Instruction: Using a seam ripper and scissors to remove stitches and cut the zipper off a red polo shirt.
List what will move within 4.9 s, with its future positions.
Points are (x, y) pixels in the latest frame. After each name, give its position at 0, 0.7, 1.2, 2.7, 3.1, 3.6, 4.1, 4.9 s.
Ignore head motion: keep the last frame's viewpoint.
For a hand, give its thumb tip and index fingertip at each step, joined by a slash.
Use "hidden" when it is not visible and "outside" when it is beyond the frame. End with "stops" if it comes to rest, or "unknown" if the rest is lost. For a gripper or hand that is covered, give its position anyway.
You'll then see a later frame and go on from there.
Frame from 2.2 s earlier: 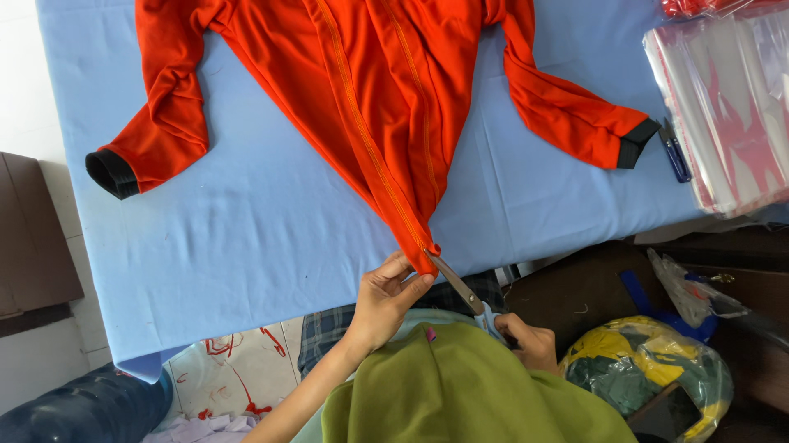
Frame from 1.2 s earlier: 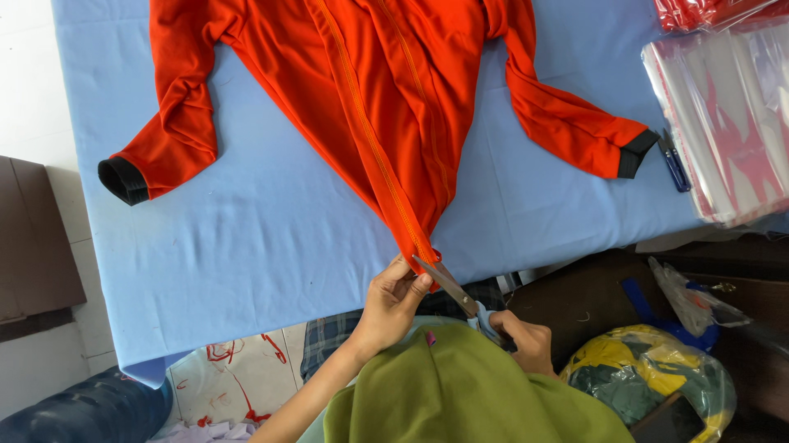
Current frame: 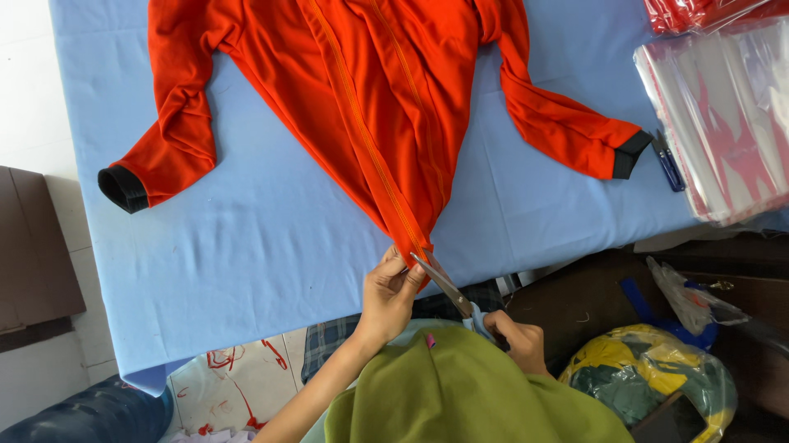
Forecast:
red long-sleeved polo shirt: (372, 80) (373, 80) (373, 78) (361, 69) (362, 68) (359, 66) stops
scissors with light blue handles: (459, 303) (454, 290) (449, 288) (438, 266) (435, 263) (429, 251) stops
left hand: (423, 264)/(433, 259) (426, 267)/(434, 255) (418, 248)/(429, 247) (408, 234)/(419, 226) (394, 217)/(408, 208) (398, 216)/(409, 204) (389, 200)/(400, 184) (395, 207)/(403, 183)
right hand: (485, 334)/(487, 337) (482, 329)/(481, 333) (472, 323)/(476, 326) (459, 306)/(465, 308) (449, 306)/(462, 308) (451, 291)/(457, 293) (422, 288)/(455, 292) (454, 293)/(457, 294)

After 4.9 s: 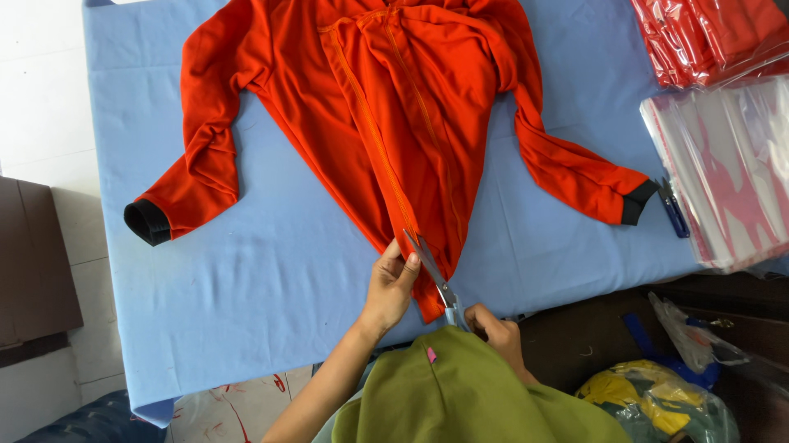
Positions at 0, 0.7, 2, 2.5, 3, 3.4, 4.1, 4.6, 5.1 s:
scissors with light blue handles: (444, 289) (446, 284) (441, 269) (439, 269) (438, 261) stops
left hand: (417, 253)/(424, 228) (420, 257)/(428, 236) (414, 241)/(420, 216) (407, 230)/(415, 212) (411, 231)/(404, 199) (407, 224)/(400, 195) (405, 232)/(408, 198) (406, 236)/(416, 211) (409, 238)/(419, 216)
right hand: (469, 334)/(472, 336) (469, 330)/(478, 332) (445, 313)/(469, 322) (432, 319)/(461, 319) (436, 313)/(460, 313) (428, 311)/(460, 308) (430, 313)/(461, 310) (432, 315)/(465, 314) (436, 306)/(470, 311)

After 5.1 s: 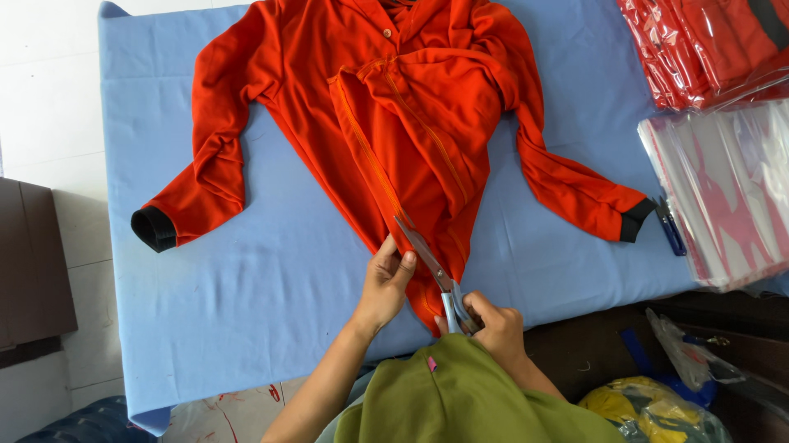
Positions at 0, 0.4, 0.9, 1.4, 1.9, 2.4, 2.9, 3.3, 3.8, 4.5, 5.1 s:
red long-sleeved polo shirt: (390, 130) (390, 131) (388, 130) (389, 131) (389, 131) (388, 132) (387, 133) (384, 135) (378, 135) (370, 128) (371, 126)
scissors with light blue handles: (440, 274) (443, 273) (438, 272) (440, 280) (442, 278) (440, 279) (436, 271) (435, 268) (430, 268) (423, 257) (423, 258)
left hand: (413, 250)/(423, 229) (406, 242)/(405, 248) (408, 243)/(408, 213) (409, 246)/(418, 221) (412, 249)/(422, 225) (402, 239)/(398, 260) (410, 249)/(417, 220) (409, 252)/(414, 220) (392, 236)/(400, 225) (396, 239)/(396, 205) (377, 220)/(388, 204)
right hand: (437, 318)/(471, 324) (440, 319)/(469, 329) (431, 327)/(464, 322) (432, 334)/(466, 330) (436, 324)/(469, 327) (432, 329)/(464, 329) (428, 327)/(466, 321) (435, 318)/(467, 319) (426, 323)/(462, 316) (418, 314)/(455, 303) (415, 314)/(452, 304)

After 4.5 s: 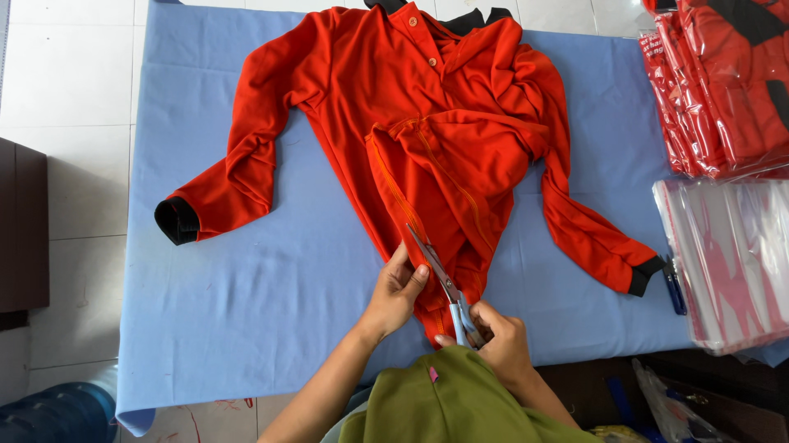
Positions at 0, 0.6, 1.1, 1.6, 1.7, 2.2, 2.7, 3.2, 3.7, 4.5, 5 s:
scissors with light blue handles: (448, 284) (448, 286) (443, 274) (442, 274) (442, 274) (443, 272) (433, 270) (432, 263) (428, 266) (432, 257) (426, 258)
left hand: (429, 264)/(431, 231) (412, 243)/(423, 229) (419, 247)/(425, 217) (418, 249)/(421, 218) (419, 250)/(423, 219) (414, 246)/(423, 225) (402, 235)/(403, 201) (404, 237)/(408, 205) (394, 228)/(396, 224) (391, 227)/(390, 237) (392, 228)/(400, 203)
right hand: (437, 341)/(475, 335) (434, 341)/(472, 336) (430, 330)/(465, 323) (430, 328)/(467, 325) (430, 327)/(467, 324) (437, 320)/(465, 324) (423, 326)/(459, 316) (426, 315)/(460, 312) (420, 322)/(458, 313) (431, 305)/(461, 305) (417, 314)/(454, 300)

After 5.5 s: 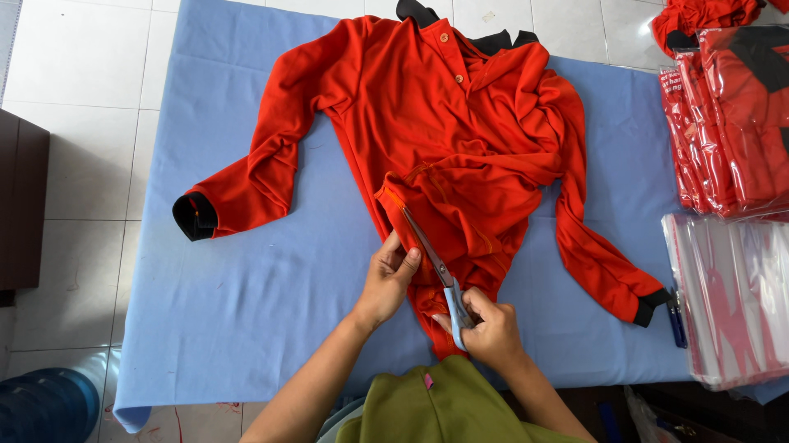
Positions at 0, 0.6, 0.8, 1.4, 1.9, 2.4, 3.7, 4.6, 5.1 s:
scissors with light blue handles: (443, 269) (439, 272) (438, 270) (439, 277) (443, 281) (443, 278) (442, 276) (447, 288) (445, 287)
left hand: (418, 247)/(427, 226) (413, 243)/(423, 219) (414, 244)/(424, 224) (403, 235)/(415, 232) (404, 237)/(412, 221) (406, 239)/(413, 223) (414, 247)/(421, 220) (400, 233)/(406, 221) (400, 233)/(404, 223)
right hand: (434, 319)/(469, 321) (425, 328)/(463, 317) (425, 324)/(463, 315) (425, 334)/(464, 321) (429, 336)/(467, 325) (427, 330)/(465, 324) (427, 333)/(466, 324) stops

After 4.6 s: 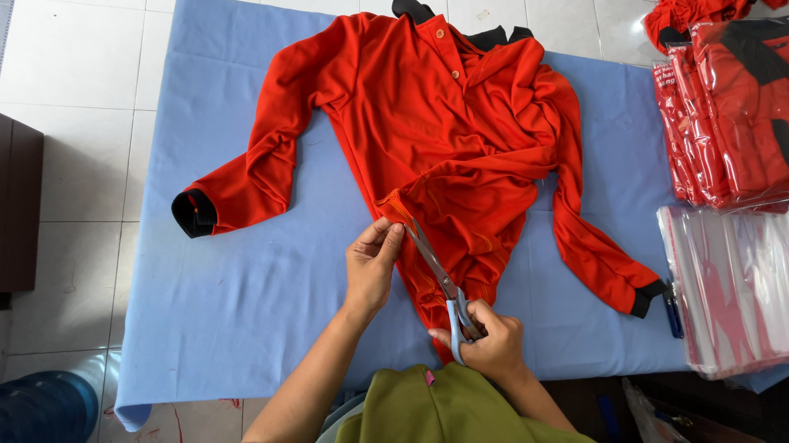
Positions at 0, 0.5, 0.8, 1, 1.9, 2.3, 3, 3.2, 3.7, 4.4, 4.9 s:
left hand: (399, 228)/(405, 216) (399, 228)/(404, 217) (399, 229)/(403, 217) (398, 228)/(403, 218) (405, 237)/(417, 223) (406, 237)/(419, 222) (410, 241)/(422, 218) (410, 240)/(422, 221) (408, 232)/(414, 218) stops

